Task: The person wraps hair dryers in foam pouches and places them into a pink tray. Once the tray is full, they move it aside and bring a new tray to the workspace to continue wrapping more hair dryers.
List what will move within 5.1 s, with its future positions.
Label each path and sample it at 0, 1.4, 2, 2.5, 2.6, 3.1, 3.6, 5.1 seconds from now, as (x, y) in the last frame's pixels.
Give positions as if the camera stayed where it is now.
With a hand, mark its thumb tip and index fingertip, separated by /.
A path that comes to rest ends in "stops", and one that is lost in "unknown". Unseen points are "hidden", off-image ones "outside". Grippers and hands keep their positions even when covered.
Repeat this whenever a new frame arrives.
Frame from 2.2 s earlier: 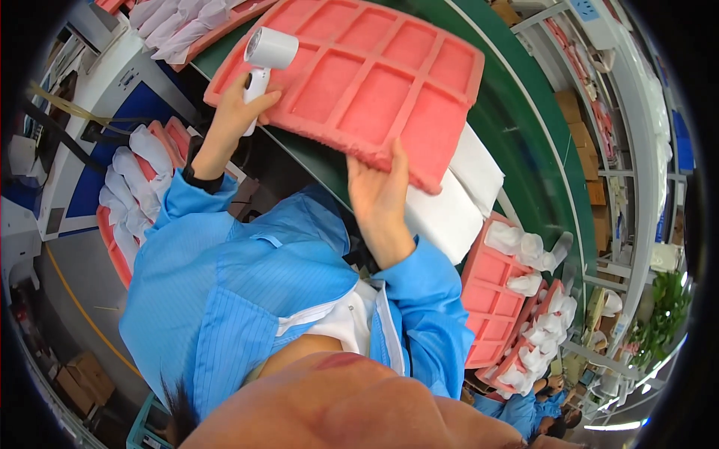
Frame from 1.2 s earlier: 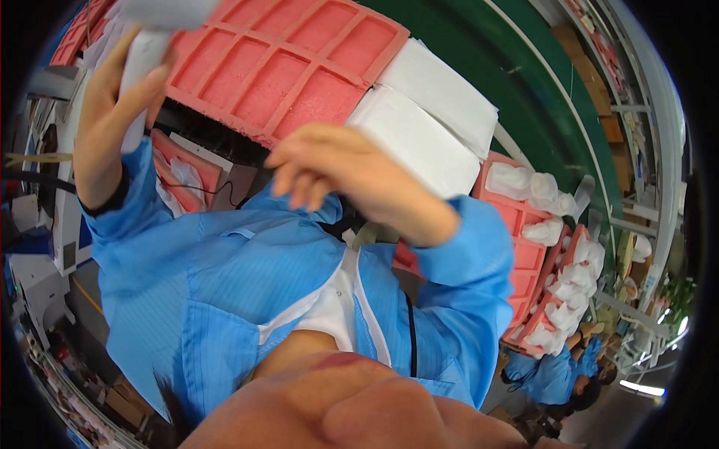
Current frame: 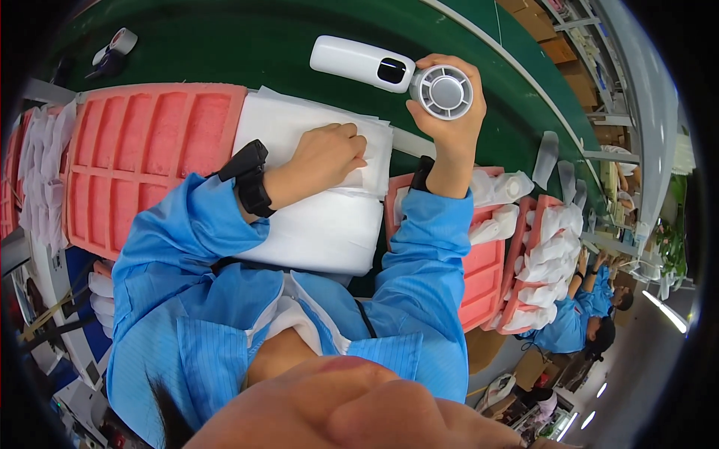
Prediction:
white handheld dryer: (402, 75) (387, 107) (404, 88) (411, 76) (420, 76) (440, 91) (363, 99) (355, 85)
white foam pouch: hidden hidden hidden (324, 131) (313, 125) (310, 117) (309, 74) (341, 59)
left hand: (360, 162)/(353, 156) (345, 97)/(344, 87) (364, 155)/(356, 146) (351, 125)/(348, 124) (343, 107)/(340, 108) (327, 83)/(326, 82) (310, 69)/(318, 67) (348, 138)/(354, 125)
right hand: (407, 105)/(436, 62) (398, 123)/(409, 81) (410, 118)/(440, 73) (425, 108)/(452, 65) (433, 111)/(463, 68) (445, 118)/(481, 74) (376, 121)/(386, 75) (347, 101)/(360, 56)

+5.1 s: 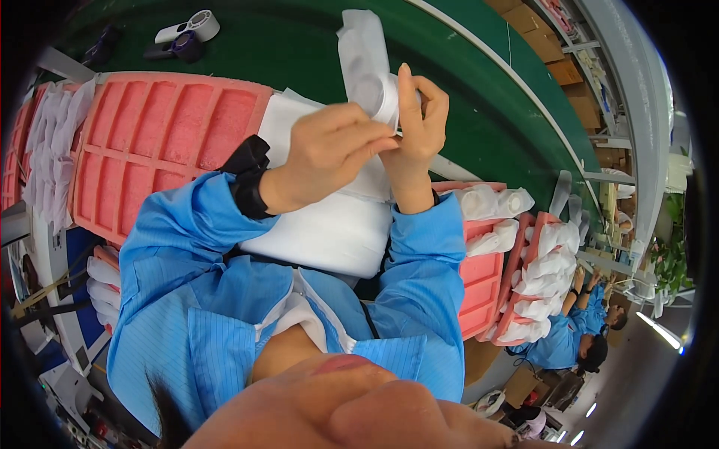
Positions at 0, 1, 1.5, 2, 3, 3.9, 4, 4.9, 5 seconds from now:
white handheld dryer: (376, 95) (377, 86) (422, 97) (430, 80) (97, 110) stops
white handheld dryer: (191, 28) (191, 28) (191, 28) (191, 28) (255, 22) (425, 78) (431, 84) (451, 125) (426, 114)
white foam pouch: (366, 70) (374, 81) (421, 90) (432, 73) (97, 110) stops
left hand: (376, 143)/(383, 132) (367, 104)/(347, 55) (385, 127)/(370, 105) (368, 76)/(365, 44) (247, 23)/outside (380, 147)/(381, 121) (374, 160)/(371, 143) (369, 116)/(363, 116) (362, 105)/(356, 105)
right hand: (375, 110)/(395, 70) (391, 110)/(400, 87) (394, 102)/(412, 82) (371, 138)/(370, 114) (363, 176)/(349, 140) (428, 105)/(464, 76) (432, 107)/(469, 80) (460, 146)/(490, 110) (435, 139)/(466, 100)

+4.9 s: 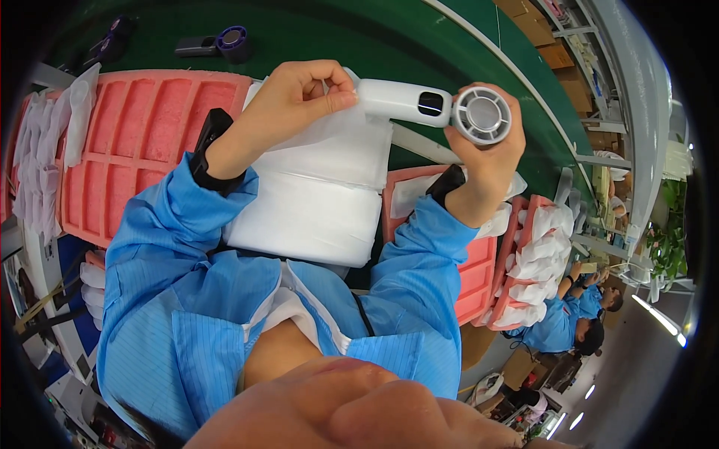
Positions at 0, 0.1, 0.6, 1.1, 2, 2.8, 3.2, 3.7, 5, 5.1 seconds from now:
white handheld dryer: (438, 107) (412, 95) (386, 79) (343, 87) (325, 71) (337, 92) (220, 82) (101, 91) (103, 103) (103, 103)
dark grey and purple dryer: (218, 45) (218, 45) (218, 45) (218, 45) (218, 45) (218, 45) (218, 45) (218, 45) (447, 116) (441, 117)
white foam pouch: (326, 121) (328, 108) (311, 70) (307, 40) (325, 64) (323, 94) (203, 90) (100, 92) (103, 103) (103, 103)
left hand: (351, 100)/(345, 100) (343, 89)/(337, 88) (317, 48)/(315, 53) (319, 57)/(317, 54) (339, 105)/(353, 56) (304, 20)/(307, 19) (258, 92)/(239, 34) (134, 68)/(120, 49) (356, 129)/(351, 131) (354, 122)/(349, 126)
right hand: (449, 127)/(479, 89) (422, 120)/(453, 79) (391, 115)/(430, 71) (343, 101)/(367, 60) (335, 106)/(367, 52) (341, 131)/(329, 107) (327, 148)/(316, 112) (324, 77)/(345, 36) (452, 147)/(476, 93) (447, 150)/(470, 93)

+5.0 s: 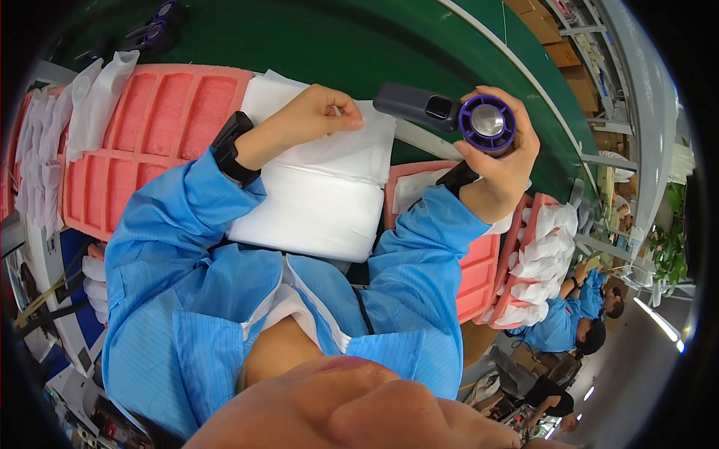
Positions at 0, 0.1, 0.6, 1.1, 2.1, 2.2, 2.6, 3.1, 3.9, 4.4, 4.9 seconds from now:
dark grey and purple dryer: (452, 112) (445, 113) (348, 88) (386, 77) (325, 57) (324, 60) (348, 49) (429, 36) (494, 118) stops
dark grey and purple dryer: (154, 38) (154, 38) (154, 38) (154, 38) (154, 38) (154, 38) (154, 38) (154, 38) (374, 63) (451, 86) (433, 85)
white foam pouch: (335, 137) (332, 132) (316, 55) (366, 60) (326, 46) (325, 49) (336, 42) (429, 36) (494, 118) stops
left hand: (360, 124)/(355, 126) (359, 118)/(353, 121) (302, 41)/(314, 45) (344, 127)/(367, 111) (321, 78)/(298, 45) (328, 82)/(306, 54) (324, 61)/(309, 51) (249, 24)/(242, 6) (364, 100)/(356, 60) (354, 143)/(350, 128) (351, 136)/(346, 128)
right hand: (457, 144)/(482, 90) (452, 147)/(476, 90) (342, 113)/(358, 47) (350, 83)/(412, 36) (355, 90)/(371, 64) (352, 92)/(367, 65) (351, 87)/(371, 68) (418, 60)/(438, 49) (364, 78)/(394, 42) (438, 105)/(475, 64) (444, 121)/(476, 73)

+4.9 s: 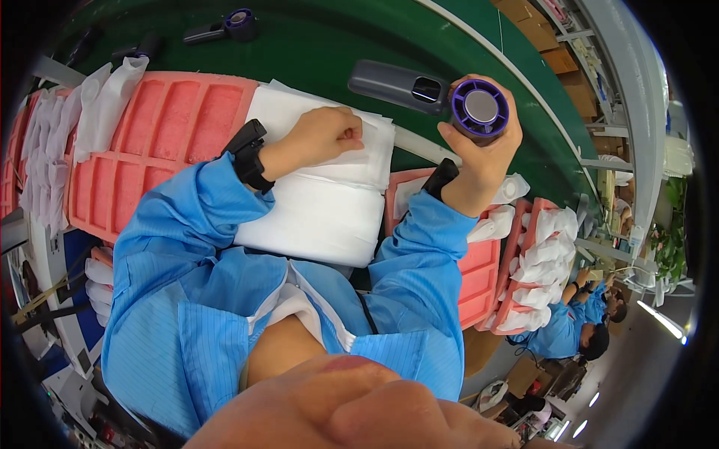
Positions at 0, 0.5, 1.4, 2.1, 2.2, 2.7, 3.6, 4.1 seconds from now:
dark grey and purple dryer: (438, 94) (406, 109) (358, 90) (320, 79) (329, 74) (359, 53) (486, 132) (486, 132)
dark grey and purple dryer: (229, 27) (229, 27) (229, 27) (229, 27) (229, 27) (229, 27) (372, 82) (417, 72)
white foam pouch: (337, 140) (347, 98) (340, 64) (337, 69) (345, 65) (361, 51) (486, 132) (486, 132)
left hand: (358, 146)/(352, 138) (348, 88)/(347, 86) (362, 131)/(370, 112) (323, 94)/(320, 34) (323, 83)/(312, 24) (330, 65)/(314, 56) (345, 92)/(350, 55) (363, 155)/(365, 141)
right hand: (448, 130)/(478, 83) (421, 136)/(438, 83) (353, 103)/(374, 55) (336, 124)/(351, 76) (339, 122)/(353, 78) (365, 98)/(384, 79) (382, 100)/(401, 59) (416, 95)/(445, 64)

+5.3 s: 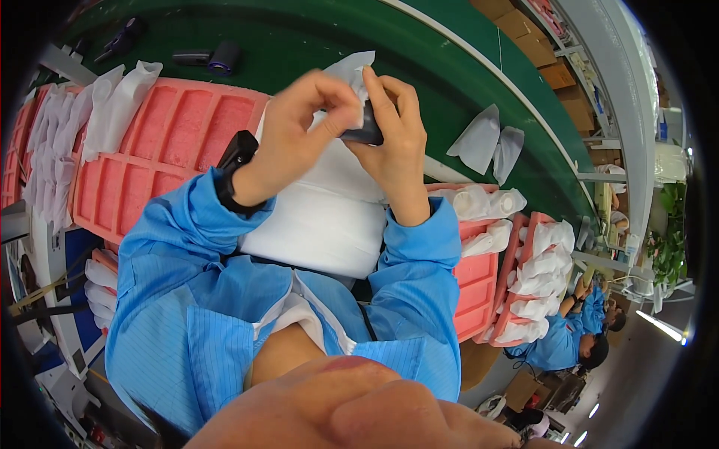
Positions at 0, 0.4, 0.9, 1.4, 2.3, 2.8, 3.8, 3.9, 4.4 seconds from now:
dark grey and purple dryer: (363, 118) (389, 104) (364, 79) (357, 84) (462, 98) stops
dark grey and purple dryer: (213, 57) (213, 57) (213, 57) (213, 57) (330, 103) (400, 85) (421, 121) (402, 121) (370, 108)
white foam pouch: (352, 79) (380, 93) (377, 75) (354, 81) (463, 95) stops
white foam pouch: hidden hidden hidden hidden hidden hidden (340, 106) (347, 100) (352, 68)
left hand: (348, 116)/(353, 101) (360, 135)/(382, 102) (339, 92)/(327, 41) (333, 77)/(321, 67) (301, 102)/(318, 83) (366, 165)/(366, 151) (342, 82)/(338, 86) (338, 73)/(337, 77) (348, 83)/(350, 61)
right hand: (351, 131)/(368, 74) (356, 113)/(404, 77) (344, 128)/(358, 90) (352, 125)/(360, 105) (351, 117)/(353, 76) (401, 106)/(428, 78) (424, 140)/(446, 103) (410, 137)/(430, 98) (368, 113)/(389, 70)

